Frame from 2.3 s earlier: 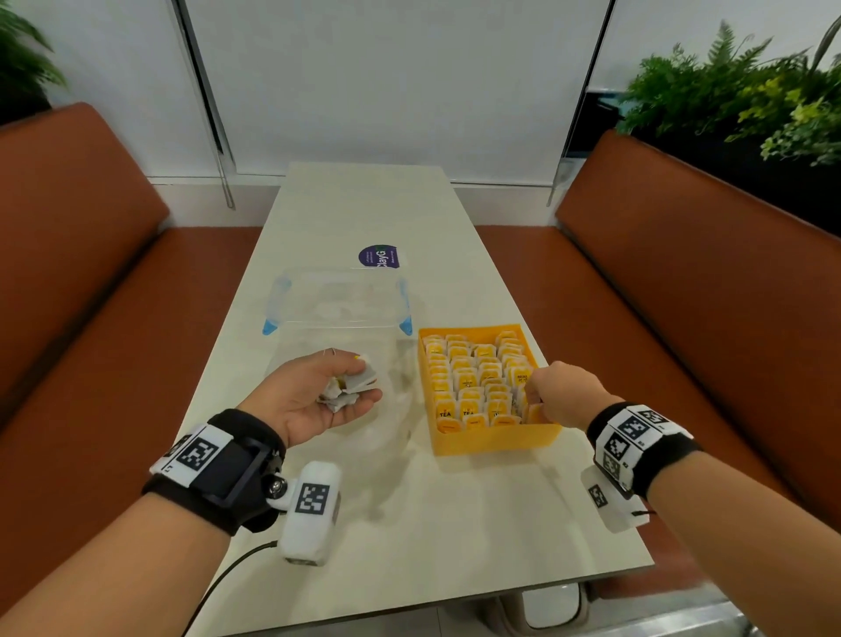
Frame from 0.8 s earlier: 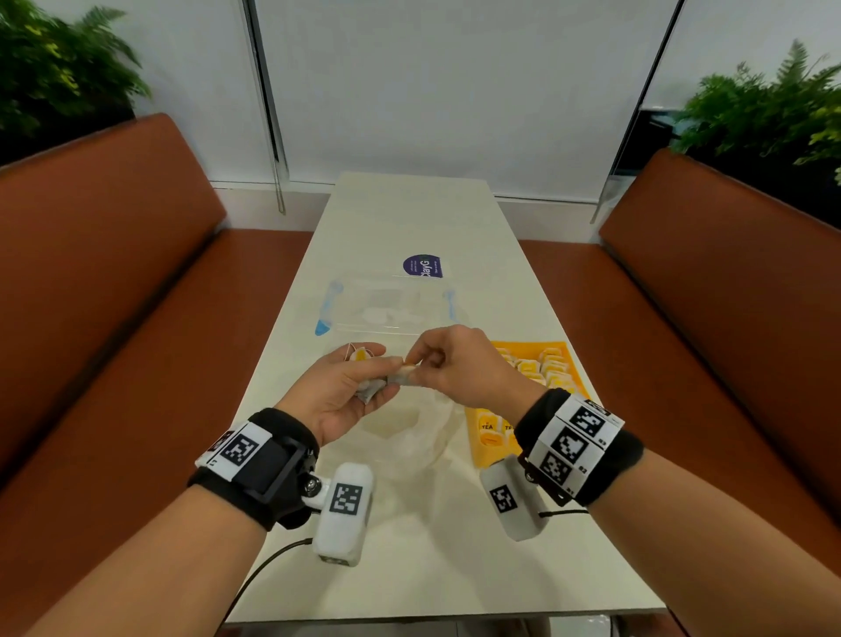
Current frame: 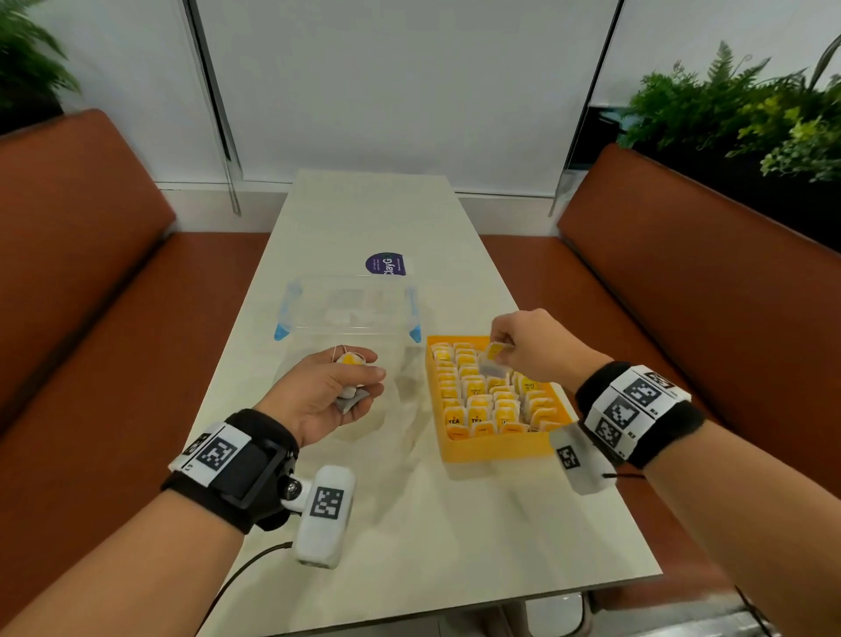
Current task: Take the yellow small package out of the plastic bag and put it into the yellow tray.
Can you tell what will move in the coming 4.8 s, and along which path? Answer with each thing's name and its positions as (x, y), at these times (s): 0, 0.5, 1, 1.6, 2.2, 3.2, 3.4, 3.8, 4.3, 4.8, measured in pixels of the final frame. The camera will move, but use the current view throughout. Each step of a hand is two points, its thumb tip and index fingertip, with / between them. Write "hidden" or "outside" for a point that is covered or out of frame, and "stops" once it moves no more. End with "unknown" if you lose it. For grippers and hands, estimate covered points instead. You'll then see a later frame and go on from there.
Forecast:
bunch of yellow tea packets: (350, 382) (347, 381) (348, 385) (342, 385) (336, 388) (325, 385) stops
small yellow tea packet: (495, 355) (510, 400) (509, 415) (478, 399) (468, 409) (472, 422) stops
left hand: (383, 373)/(376, 356) (379, 377)/(373, 360) (380, 379)/(373, 361) (374, 379)/(368, 362) (367, 379)/(362, 362) (357, 376)/(350, 359) stops
right hand: (500, 351)/(497, 349) (525, 394)/(505, 394) (516, 406)/(500, 401) (488, 394)/(468, 395) (476, 404)/(459, 399) (484, 410)/(472, 411) (487, 404)/(474, 401) (488, 405)/(470, 403) (484, 408)/(476, 409) (480, 420)/(486, 415)

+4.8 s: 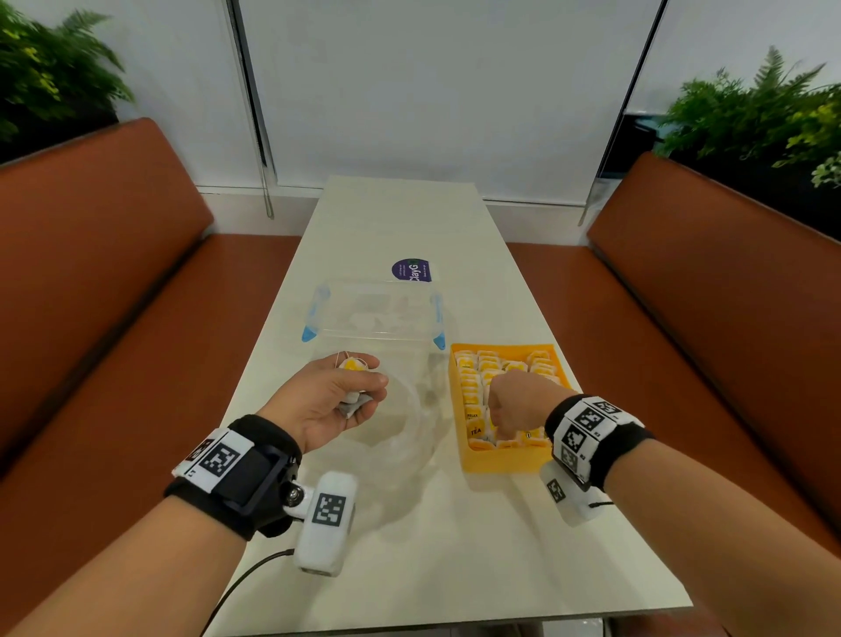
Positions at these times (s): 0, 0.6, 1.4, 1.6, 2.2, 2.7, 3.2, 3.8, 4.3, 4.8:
bunch of yellow tea packets: (353, 386) (365, 397) (403, 413) (413, 410) hidden hidden hidden hidden hidden hidden
small yellow tea packet: hidden (373, 378) (440, 376) (461, 372) (475, 430) (473, 432) (476, 428) hidden hidden hidden
small yellow tea packet: hidden hidden hidden hidden (402, 411) (390, 402) (381, 398) (397, 376) (435, 376) (558, 406)
left hand: (386, 381)/(380, 363) (363, 335)/(397, 362) (439, 396)/(440, 384) (449, 394)/(447, 381) (437, 394)/(432, 384) (424, 387)/(419, 377) (398, 386)/(395, 366) (408, 404)/(414, 368) (415, 397)/(417, 386) (414, 400)/(415, 387)
right hand: (503, 431)/(510, 427) (379, 399)/(369, 358) (439, 378)/(435, 363) (465, 367)/(461, 362) (490, 425)/(480, 426) (482, 422)/(485, 429) (471, 417)/(479, 395) (401, 369)/(400, 368) (437, 370)/(439, 368) (572, 393)/(551, 400)

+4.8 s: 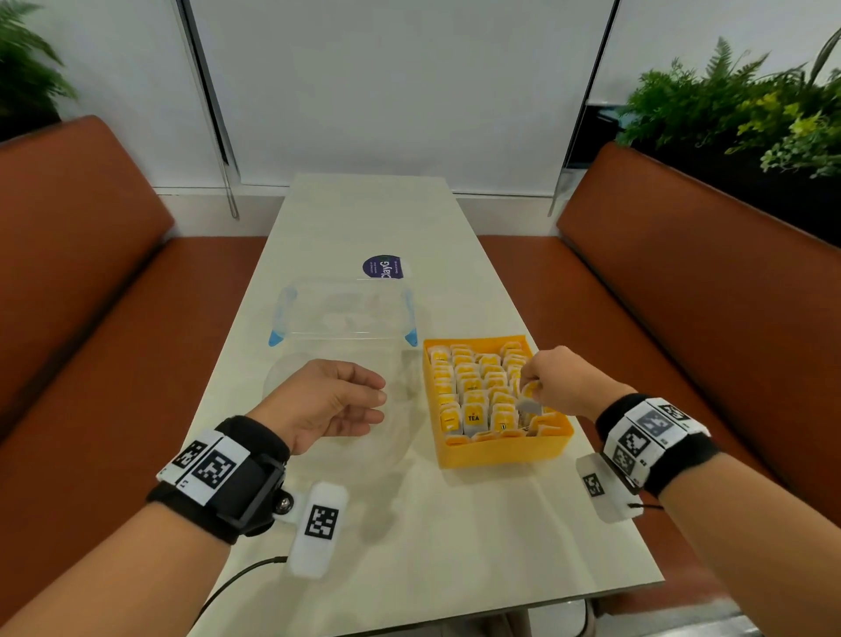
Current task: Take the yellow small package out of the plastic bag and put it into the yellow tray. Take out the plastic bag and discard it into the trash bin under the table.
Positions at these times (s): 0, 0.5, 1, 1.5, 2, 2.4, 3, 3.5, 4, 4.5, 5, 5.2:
small yellow tea packet: (530, 397) (475, 416) (474, 424) (473, 425) (472, 422) (476, 416) stops
clear plastic bag: (347, 428) (347, 428) (347, 428) (347, 428) (347, 428) (347, 428) (347, 428) (347, 428) (347, 428) (336, 421) (310, 441) (312, 447)
left hand: (384, 400)/(384, 387) (380, 399)/(381, 386) (377, 399)/(377, 386) (373, 398)/(374, 384) (372, 397)/(371, 382) (326, 364)/(324, 348) (276, 367)/(270, 349) (294, 391)/(292, 369) (285, 403)/(288, 378) (283, 409)/(290, 383) (252, 447)/(265, 426) (255, 449)/(260, 428)
right hand: (542, 382)/(523, 390) (489, 413)/(466, 416) (487, 420)/(468, 420) (483, 425)/(469, 430) (482, 420)/(464, 417) (482, 416)/(465, 389) (487, 382)/(470, 380) (455, 429)/(453, 424) (519, 429)/(513, 428) (488, 408)/(485, 402) (365, 505)/(356, 363) (369, 466)/(378, 362)

